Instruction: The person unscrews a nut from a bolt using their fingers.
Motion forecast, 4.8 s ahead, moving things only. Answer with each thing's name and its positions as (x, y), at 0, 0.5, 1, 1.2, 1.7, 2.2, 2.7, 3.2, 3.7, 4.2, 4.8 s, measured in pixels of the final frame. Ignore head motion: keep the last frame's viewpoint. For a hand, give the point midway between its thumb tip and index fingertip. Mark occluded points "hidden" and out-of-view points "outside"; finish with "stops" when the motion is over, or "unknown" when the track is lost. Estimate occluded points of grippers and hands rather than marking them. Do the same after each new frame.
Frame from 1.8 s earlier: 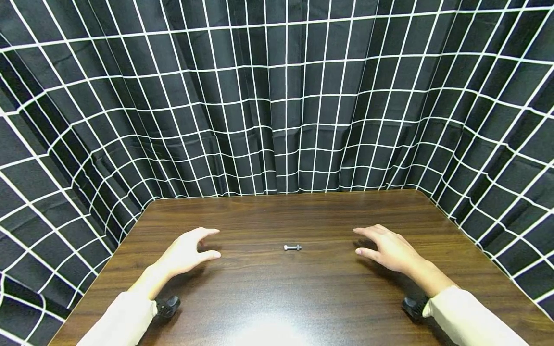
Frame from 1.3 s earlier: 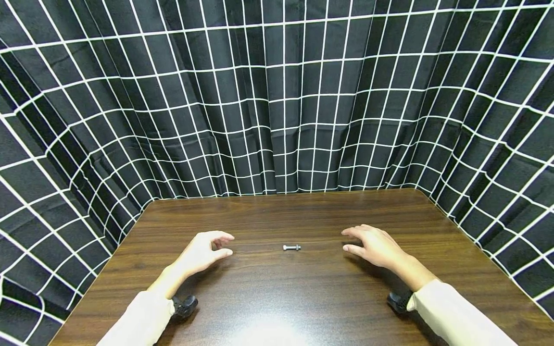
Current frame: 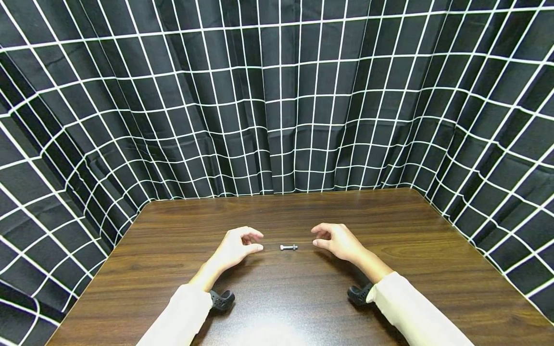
silver metal bolt: (288, 248) (288, 248) (288, 248) (288, 248) (288, 247) (288, 247) (289, 241) (290, 230) (291, 225) stops
small silver hex nut: (294, 248) (294, 248) (294, 248) (294, 248) (295, 246) (295, 247) (296, 240) (297, 230) (298, 225) stops
left hand: (267, 243) (279, 240) (285, 245) (287, 245) (288, 248) (288, 248) (289, 241) (290, 232) (291, 226) stops
right hand: (319, 238) (315, 238) (307, 242) (305, 245) (301, 247) (302, 247) (302, 241) (305, 231) (304, 226) (301, 227) (299, 229)

